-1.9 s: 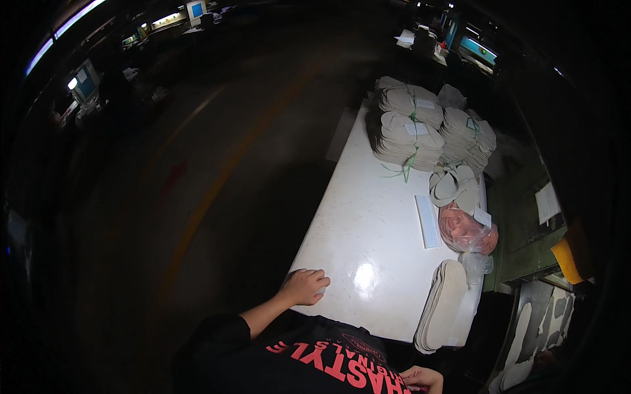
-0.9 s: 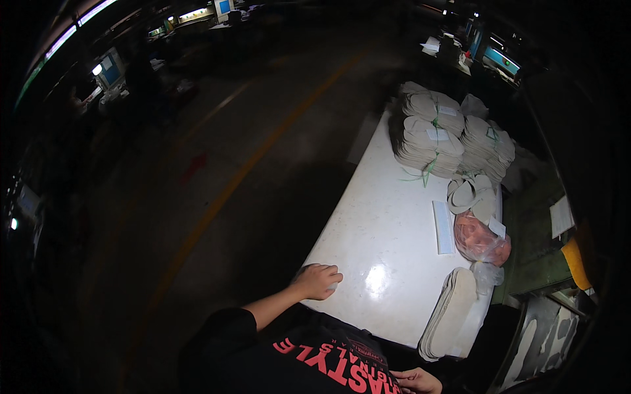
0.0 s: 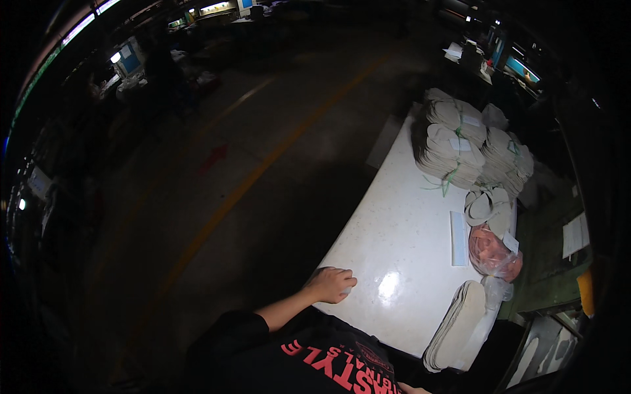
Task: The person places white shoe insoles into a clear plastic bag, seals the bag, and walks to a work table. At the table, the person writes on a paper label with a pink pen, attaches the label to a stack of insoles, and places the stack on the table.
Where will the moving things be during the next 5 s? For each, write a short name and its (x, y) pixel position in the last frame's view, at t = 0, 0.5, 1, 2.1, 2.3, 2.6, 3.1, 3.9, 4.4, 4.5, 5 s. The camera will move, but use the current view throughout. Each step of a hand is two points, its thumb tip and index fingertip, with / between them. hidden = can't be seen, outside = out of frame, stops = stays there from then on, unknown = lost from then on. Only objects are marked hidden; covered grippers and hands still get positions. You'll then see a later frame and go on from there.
pink pen: hidden hidden hidden hidden hidden hidden (368, 373) (403, 373) (386, 388) (383, 393) outside
stack of small white labels: hidden (343, 290) (343, 290) (342, 291) (341, 289) (338, 287) (337, 286) (338, 279) (338, 275) (338, 275) (341, 267)
left hand: (345, 293)/(350, 285) (342, 294)/(347, 286) (342, 293)/(347, 286) (341, 292)/(346, 285) (340, 291)/(346, 285) (338, 289)/(343, 284) (338, 288)/(342, 283) (338, 282)/(342, 276) (337, 279)/(341, 272) (337, 279)/(341, 271) (342, 270)/(341, 261)
right hand: (389, 389)/(389, 375) outside/(391, 389) outside/(389, 387) (380, 376)/(380, 361) (384, 369)/(380, 361) (372, 360)/(370, 362) (374, 364)/(375, 364) (401, 367)/(406, 343) (383, 380)/(388, 363) (380, 385)/(384, 369) outside

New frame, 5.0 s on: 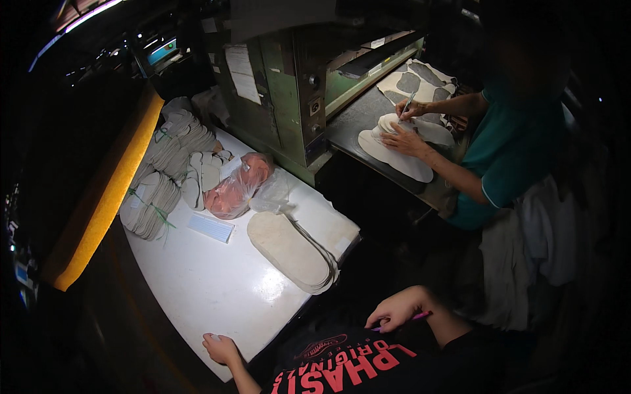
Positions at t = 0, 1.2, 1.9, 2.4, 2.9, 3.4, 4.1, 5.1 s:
pink pen: (402, 321) hidden (392, 291) (384, 290) (383, 282) (373, 266) (363, 259) (250, 57)
stack of small white labels: (216, 338) (232, 333) (230, 336) (228, 333) (229, 333) (234, 333) (236, 331) (243, 329)
pink pen cap: (424, 314) hidden hidden hidden (393, 293) hidden hidden (247, 59)
left hand: (219, 338)/(211, 336) (235, 332)/(227, 331) (233, 335)/(225, 335) (230, 333)/(223, 332) (231, 333)/(224, 332) (235, 332)/(228, 331) (239, 331)/(232, 331) (245, 330)/(236, 329)
right hand: (381, 333)/(366, 332) (452, 306)/(420, 302) (410, 303)/(403, 293) (380, 295)/(393, 298) (377, 283)/(383, 285) (373, 268)/(377, 277) (367, 263)/(372, 268) (263, 12)/(248, 29)

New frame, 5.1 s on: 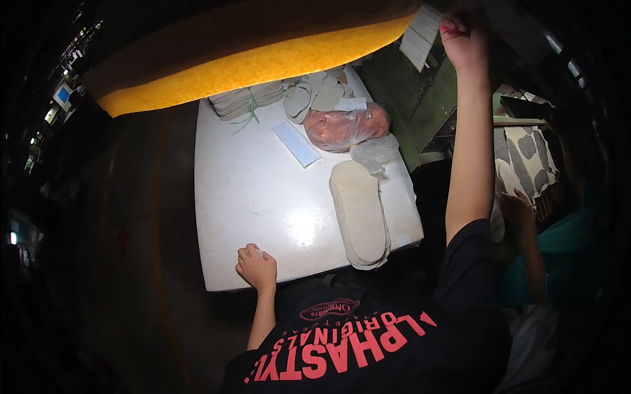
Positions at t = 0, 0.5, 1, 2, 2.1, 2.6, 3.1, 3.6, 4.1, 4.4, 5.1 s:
pink pen: (449, 31) (465, 83) (344, 213) (273, 232) (273, 230) (274, 233) (286, 236) (327, 232) (317, 243) (334, 237) (323, 251)
long white paper sheet with handwriting: hidden hidden (351, 171) (275, 211) stops
stack of small white labels: (260, 253) (262, 251) (253, 244) (257, 253) (257, 252) (257, 251) (264, 260) (272, 263) hidden hidden hidden
single small white label: hidden hidden hidden hidden hidden hidden (278, 249) (292, 233) (289, 232) (289, 232) (298, 240)
pink pen cap: (445, 30) (462, 83) (321, 241) hidden hidden hidden hidden (316, 259) (294, 257) (282, 269) (288, 251)
left hand: (262, 255)/(255, 249) (265, 253)/(261, 245) (264, 242)/(262, 237) (257, 242)/(265, 236) (254, 241)/(264, 235) (258, 244)/(264, 233) (269, 241)/(271, 238) (283, 262)/(289, 257) (290, 257)/(288, 261) (284, 262)/(282, 272) (289, 252)/(284, 247)
right hand: (483, 6)/(461, 7) (497, 53)/(481, 60) (328, 201)/(322, 213) (267, 243)/(272, 253) (268, 242)/(274, 252) (267, 247)/(278, 251) (282, 246)/(291, 251) (318, 226)/(314, 239) (307, 233)/(296, 255) (330, 222)/(309, 245) (313, 236)/(312, 236)

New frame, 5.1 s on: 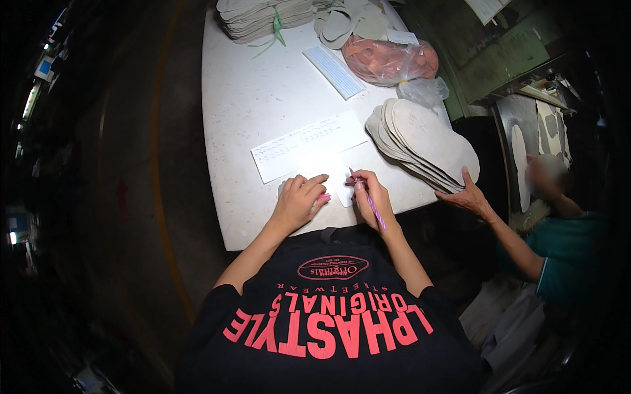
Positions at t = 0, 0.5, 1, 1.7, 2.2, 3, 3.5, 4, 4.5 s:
pink pen: (368, 199) (367, 179) (360, 187) (360, 186) (362, 185) (367, 180) (370, 179) (366, 183) (365, 183)
right hand: (357, 182)/(354, 181) (346, 158)/(344, 170) (342, 161)/(342, 172) (345, 160)/(344, 172) (347, 160)/(345, 172) (354, 157)/(351, 172) stops

